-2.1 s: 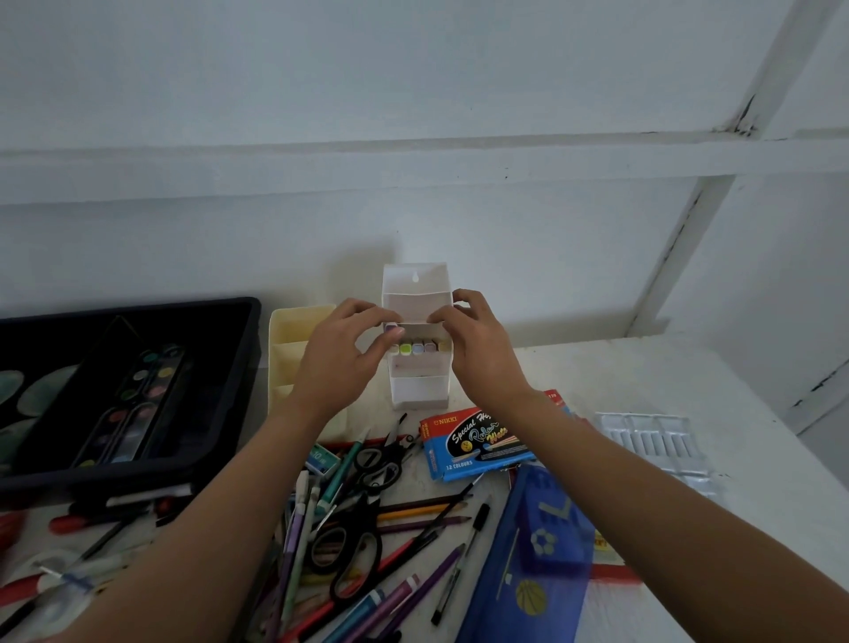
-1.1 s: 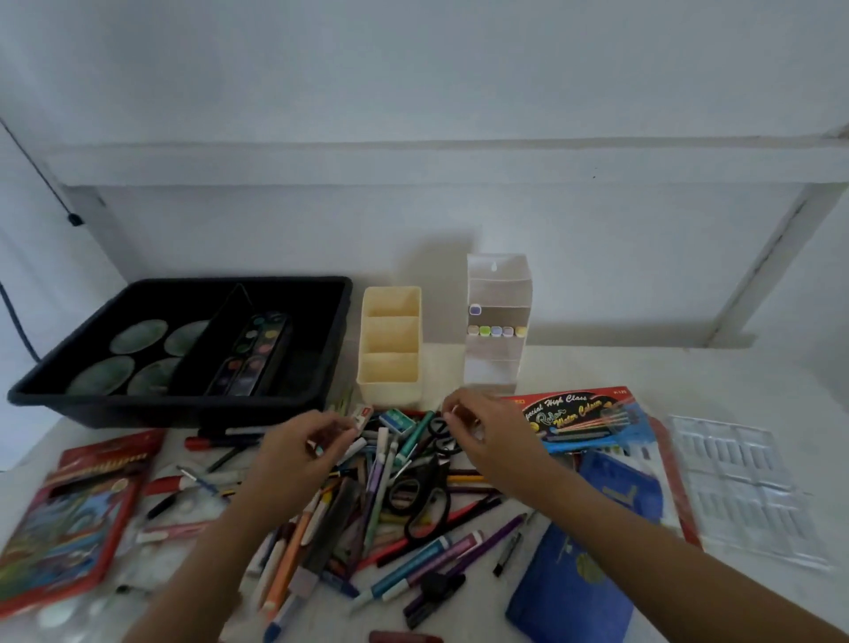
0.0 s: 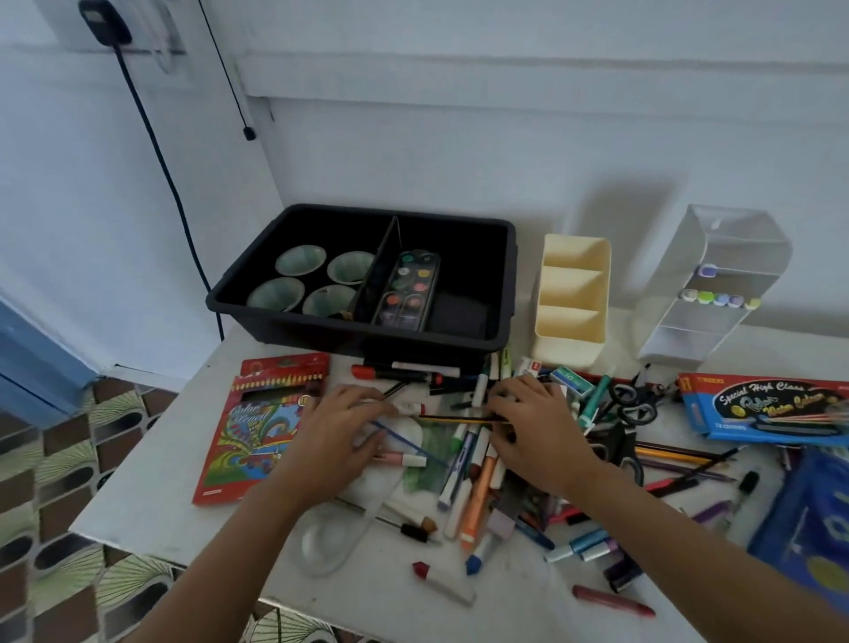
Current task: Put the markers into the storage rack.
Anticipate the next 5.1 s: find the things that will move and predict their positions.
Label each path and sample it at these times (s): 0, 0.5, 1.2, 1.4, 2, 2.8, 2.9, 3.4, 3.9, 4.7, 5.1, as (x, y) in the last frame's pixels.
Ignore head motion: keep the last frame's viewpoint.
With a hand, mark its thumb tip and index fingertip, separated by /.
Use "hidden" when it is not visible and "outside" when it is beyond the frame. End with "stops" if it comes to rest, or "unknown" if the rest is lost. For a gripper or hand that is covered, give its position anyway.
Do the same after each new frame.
white marker with red cap: (368, 401) (390, 393) (560, 270) (585, 245) (551, 284) (546, 290) stops
black marker with red cap: (387, 374) (387, 374) (387, 374) (387, 374) (387, 374) (387, 374) (389, 378) (337, 363) (346, 342) (526, 287) (572, 250)
white marker with black cap: (417, 367) (417, 367) (417, 367) (417, 367) (417, 367) (417, 367) (417, 367) (417, 372) (409, 368) (617, 310) (631, 247)
thin blue paintbrush: (405, 441) (405, 421) (450, 372) (450, 386) (450, 399) (441, 385) (432, 392) (413, 407) stops
left hand: (381, 435)/(394, 411) (379, 404)/(390, 376) (480, 306)/(481, 292) (481, 314)/(485, 312) (496, 338)/(502, 331) (361, 386)/(373, 362) (361, 391)/(378, 363) (335, 369)/(341, 357) (347, 333)/(347, 317) (528, 245)/(539, 237) (583, 243)/(586, 224)
right hand: (498, 424)/(488, 417) (443, 410)/(447, 400) (558, 299)/(557, 289) (569, 270)/(576, 260) (544, 290)/(547, 286) (448, 396)/(439, 386) (441, 396)/(432, 384) (433, 419)/(411, 379) (444, 410)/(415, 372) (644, 341)/(626, 324) (614, 259)/(612, 249)

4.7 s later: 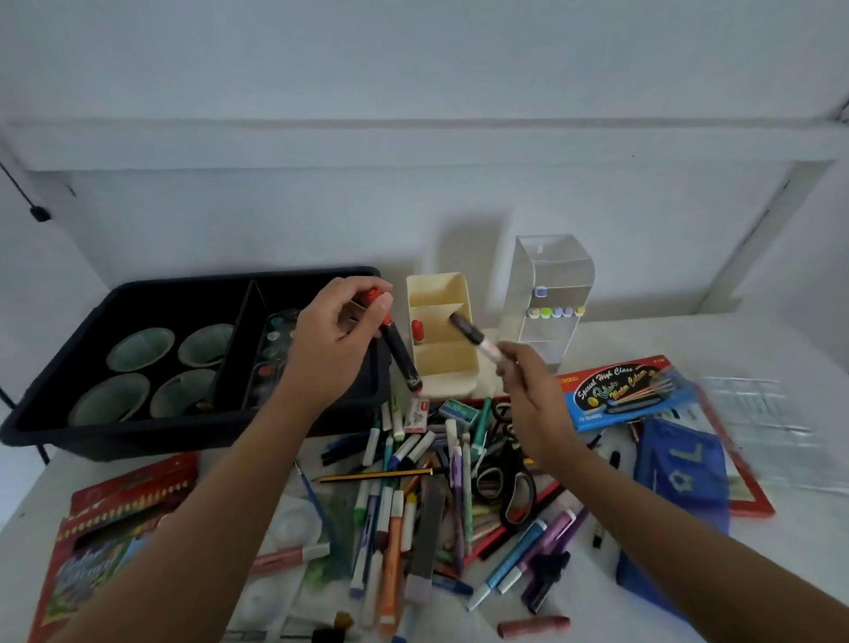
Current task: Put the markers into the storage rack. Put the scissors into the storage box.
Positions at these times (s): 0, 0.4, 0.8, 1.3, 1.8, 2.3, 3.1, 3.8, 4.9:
black marker with red cap: (393, 338) (431, 289) (424, 327) (432, 330) stops
white marker with black cap: (479, 339) (477, 283) (445, 326) stops
large black scissors: (508, 483) (508, 483) (508, 483) (508, 483) (508, 483) (510, 469) (446, 277) (394, 261) (411, 279)
small black scissors: (504, 422) (504, 422) (504, 422) (504, 422) (504, 422) (508, 420) (514, 272) (431, 275) (440, 294)
left hand: (383, 300)/(392, 290) (435, 286)/(435, 268) (432, 336)/(431, 302) (435, 331)/(438, 306) (496, 475)/(503, 465) (502, 501)/(498, 484) (407, 260)/(417, 268) (367, 254)/(374, 265) (390, 352)/(393, 360)
right hand: (506, 364)/(489, 351) (467, 294)/(463, 285) (441, 337)/(437, 320) (455, 329)/(451, 313) (535, 435)/(513, 415) (526, 433)/(510, 410) (532, 259)/(525, 250) (429, 256)/(425, 253) (433, 384)/(428, 379)

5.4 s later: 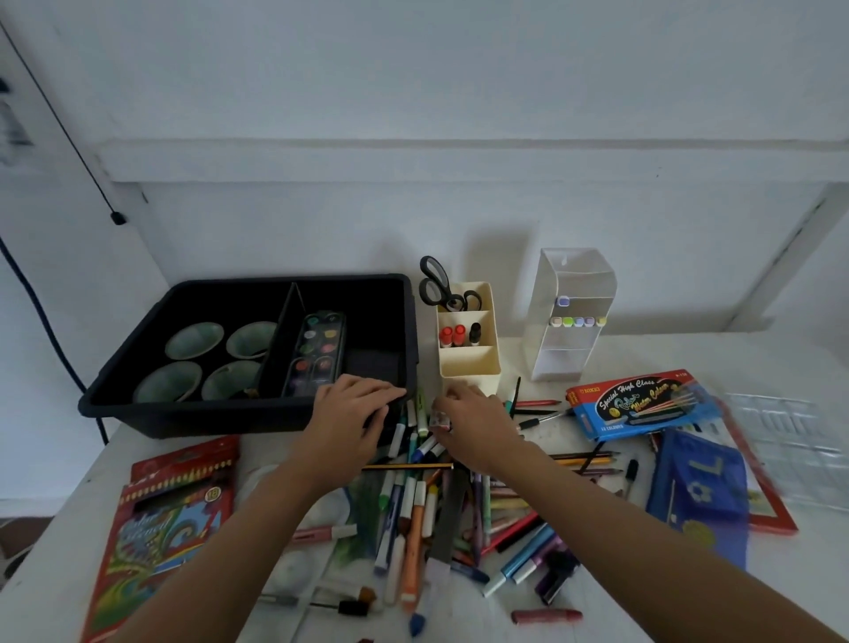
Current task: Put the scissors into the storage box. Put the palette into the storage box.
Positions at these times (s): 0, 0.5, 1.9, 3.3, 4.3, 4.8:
small white and red eraser: (439, 420) (439, 422) (582, 370) (548, 360) stops
blue and red watercolour box: (642, 404) (642, 404) (642, 404) (642, 404) (658, 405) (702, 398)
left hand: (382, 407)/(402, 389) (385, 404)/(404, 388) (549, 353)/(549, 331) (558, 326)/(547, 318) (647, 440)/(621, 400) (654, 414)/(642, 389)
right hand: (432, 425)/(437, 410) (424, 425)/(433, 412) (582, 378)/(577, 363) (584, 371)/(575, 363) (696, 406)/(690, 386) (723, 398)/(721, 377)

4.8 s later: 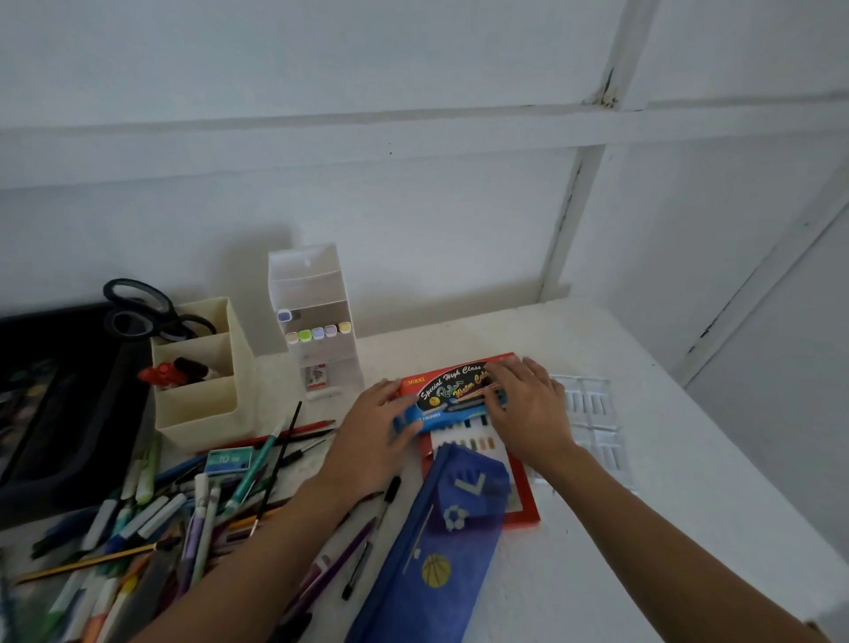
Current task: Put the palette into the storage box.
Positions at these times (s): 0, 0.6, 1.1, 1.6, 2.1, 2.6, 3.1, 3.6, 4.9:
clear plastic crayon tray: (594, 427) (594, 427) (561, 431) (566, 434) (560, 384) (480, 347) (427, 404) (288, 490) outside
left hand: (419, 419)/(415, 390) (425, 437)/(429, 420) (486, 439)/(491, 407) (482, 438)/(492, 413) (487, 418)/(493, 411) (445, 377)/(458, 384) (367, 405)/(375, 396) (190, 515)/(212, 483) outside
right hand: (486, 387)/(491, 363) (486, 397)/(481, 370) (554, 385)/(562, 366) (542, 403)/(584, 359) (553, 346)/(562, 303) (487, 369)/(485, 334) (382, 465)/(381, 413) (283, 491)/(283, 452) outside

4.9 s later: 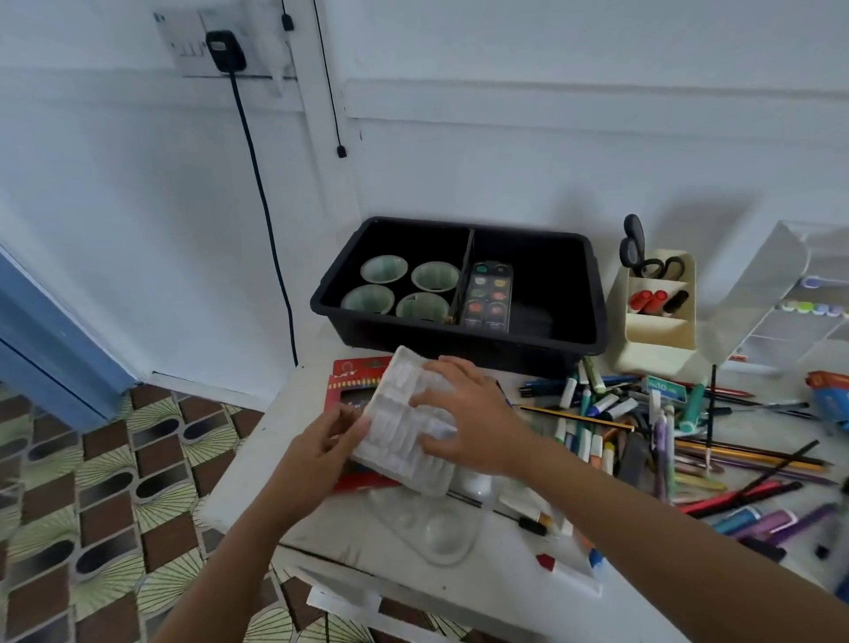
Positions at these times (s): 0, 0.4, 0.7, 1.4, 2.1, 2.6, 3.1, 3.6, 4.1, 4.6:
clear plastic crayon tray: (409, 422) (372, 432) (347, 422) (341, 416) (353, 408) stops
white paint palette: (438, 514) (438, 514) (438, 514) (438, 514) (438, 514) (438, 514) (438, 514) (438, 514) (438, 514) (442, 465)
pink marker with white cap: (463, 451) (463, 451) (463, 451) (463, 451) (472, 450) (476, 438) (478, 427) (490, 399) (485, 393) (484, 386)
clear pen with black cap: (501, 512) (501, 512) (501, 512) (501, 512) (501, 512) (488, 505) (489, 473) hidden hidden hidden
slim pen with black grip: (472, 401) (472, 401) (472, 401) (472, 401) (472, 401) (472, 401) (465, 389) (489, 377) (482, 381) (476, 376)
left hand: (367, 419)/(369, 427) (335, 447)/(328, 426) (313, 437)/(329, 420) (361, 455)/(371, 421) (443, 454)/(436, 453) (462, 441)/(459, 422) (466, 431)/(463, 425) (470, 398)/(470, 383) (456, 391)/(447, 383) (439, 414)/(432, 380)
right hand: (416, 439)/(408, 403) (373, 464)/(379, 408) (361, 443)/(366, 396) (451, 453)/(444, 422) (481, 490)/(459, 442) (496, 483)/(481, 461) (511, 446)/(500, 442) (574, 401)/(572, 395) (503, 458)/(497, 443) (473, 458)/(478, 394)

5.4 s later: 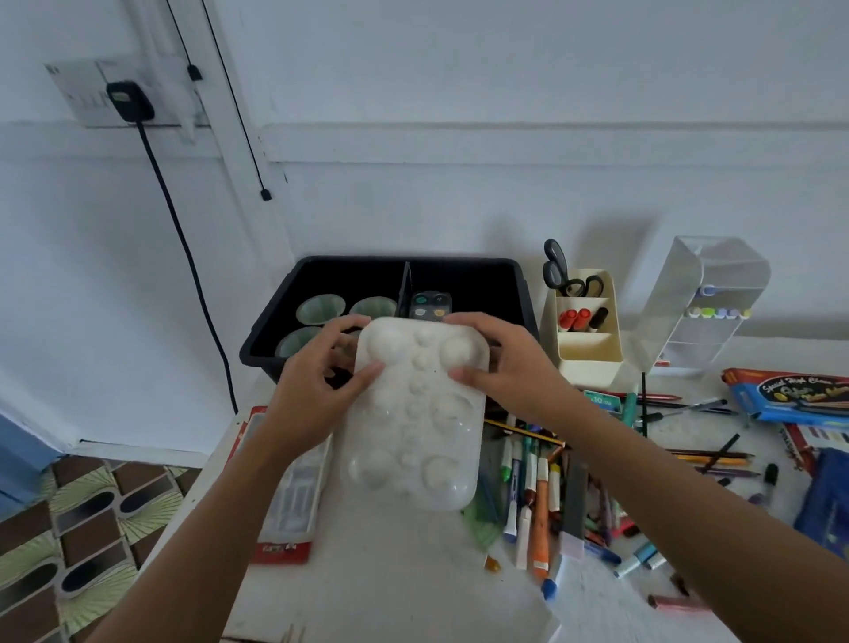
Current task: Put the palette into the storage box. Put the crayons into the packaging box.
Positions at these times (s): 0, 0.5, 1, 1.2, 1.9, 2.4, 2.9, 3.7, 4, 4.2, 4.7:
white paint palette: (415, 412) (448, 249) (458, 224) (452, 240) (451, 251) stops
pink marker with white cap: (432, 420) (432, 420) (432, 420) (432, 420) (432, 420) (432, 420) (432, 420) (432, 420) (432, 420) (440, 436) (422, 441)
left hand: (382, 367)/(375, 328) (408, 215)/(405, 229) (421, 210)/(424, 213) (420, 222)/(421, 228) (411, 248)/(410, 264) (406, 254)/(403, 267) (431, 265)/(425, 280) (431, 467)/(436, 448) (428, 446)/(430, 416) (422, 443)/(426, 435) (416, 445)/(413, 444)
right hand: (449, 372)/(444, 323) (487, 211)/(504, 185) (490, 200)/(497, 184) (483, 215)/(489, 203) (481, 225)/(485, 211) (475, 239)/(490, 209) (474, 268)/(479, 260) (498, 505)/(492, 504) (504, 463)/(499, 446) (508, 448)/(505, 433) (497, 443)/(482, 441)

